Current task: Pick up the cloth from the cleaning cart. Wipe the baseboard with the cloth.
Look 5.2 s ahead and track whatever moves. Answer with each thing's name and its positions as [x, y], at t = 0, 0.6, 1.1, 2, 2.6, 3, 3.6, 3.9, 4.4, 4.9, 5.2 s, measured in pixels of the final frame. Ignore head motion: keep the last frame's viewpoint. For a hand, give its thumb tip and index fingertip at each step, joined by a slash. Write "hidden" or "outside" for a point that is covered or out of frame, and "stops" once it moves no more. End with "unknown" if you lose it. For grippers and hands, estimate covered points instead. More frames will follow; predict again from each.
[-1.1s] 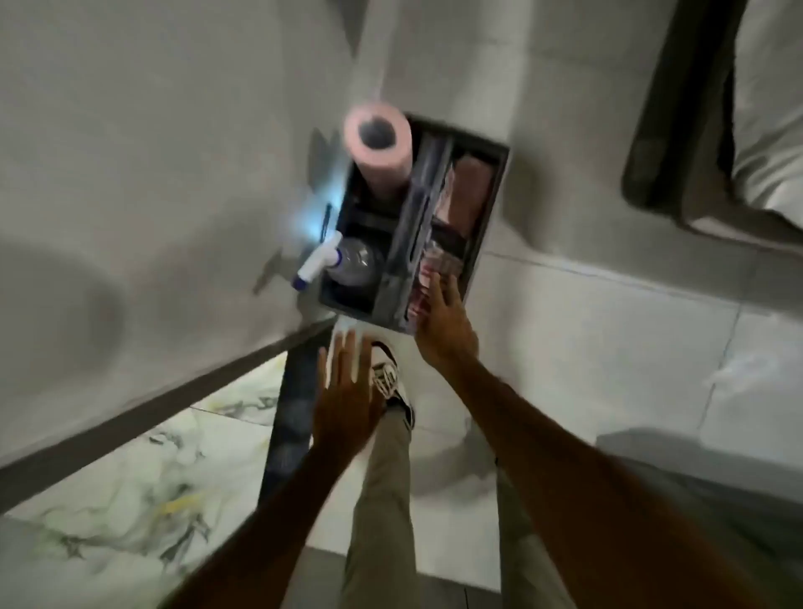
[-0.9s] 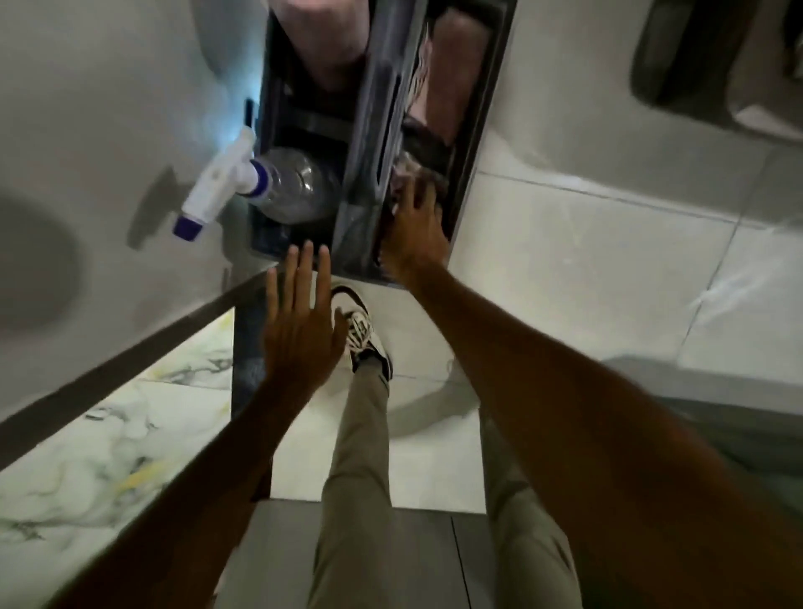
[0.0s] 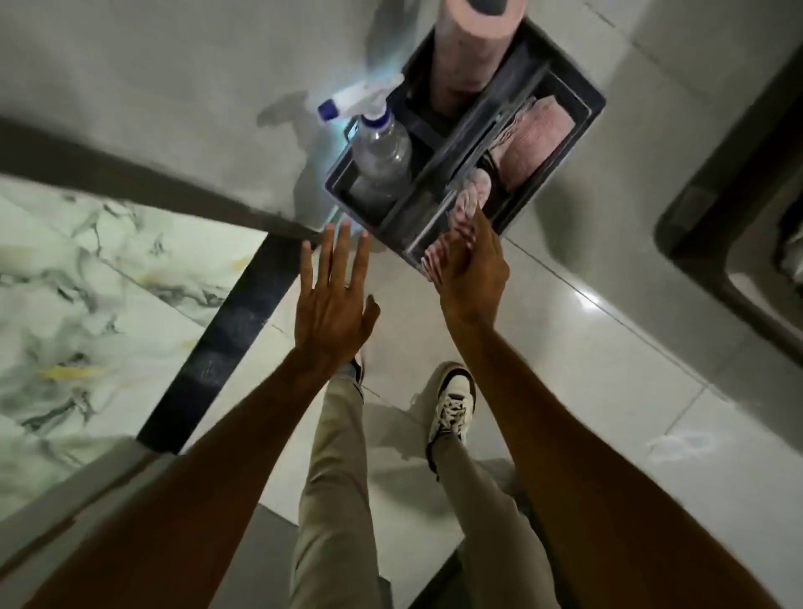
pink and white striped cloth: [462, 220] [274, 381] [271, 303] [257, 265] [233, 303] [253, 317] [235, 333] [182, 395] [170, 396] [158, 411] [184, 418]
left hand: [380, 296]/[360, 234] [266, 484]/[229, 451] [284, 395]/[264, 381] [280, 380]/[258, 366] [275, 380]/[252, 371] [264, 385]/[242, 379] [250, 418]/[230, 417] [246, 423]/[225, 426] [243, 424]/[223, 434] stops
right hand: [454, 235]/[473, 208] [279, 389]/[283, 359] [270, 304]/[272, 289] [259, 282]/[254, 262] [233, 319]/[226, 299] [264, 334]/[252, 319] [250, 350]/[236, 335] [202, 402]/[183, 392] [185, 403]/[166, 394] [175, 417]/[155, 410] [208, 415]/[189, 417]

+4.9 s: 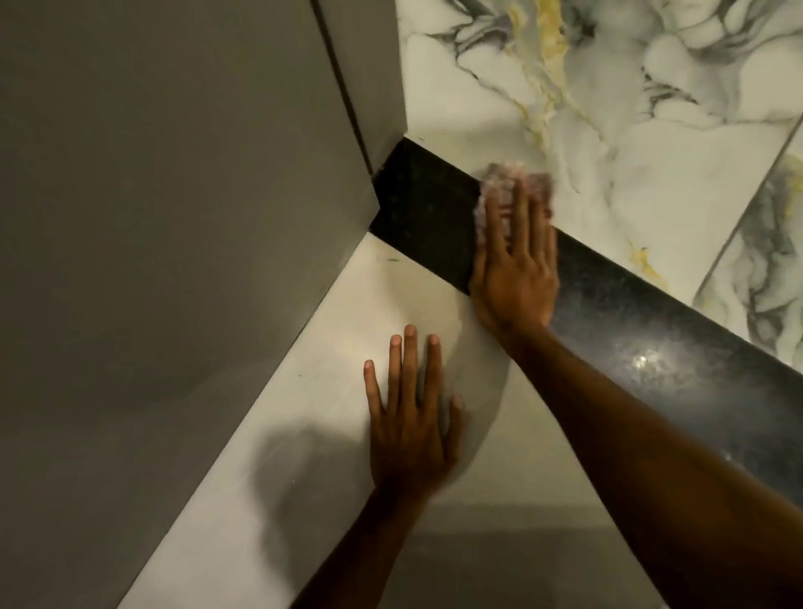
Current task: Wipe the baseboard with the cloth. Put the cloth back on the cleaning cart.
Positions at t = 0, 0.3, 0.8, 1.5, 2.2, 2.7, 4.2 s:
pink and white striped cloth: [512, 205] [484, 263] [549, 349] outside outside outside hidden
left hand: [450, 392]/[424, 342] [446, 392]/[416, 341] [464, 408]/[443, 351] [593, 490]/[608, 430] [635, 504]/[655, 443] [640, 511]/[663, 444] unknown
right hand: [480, 236]/[499, 191] [482, 316]/[474, 267] [523, 405]/[532, 354] outside outside outside unknown

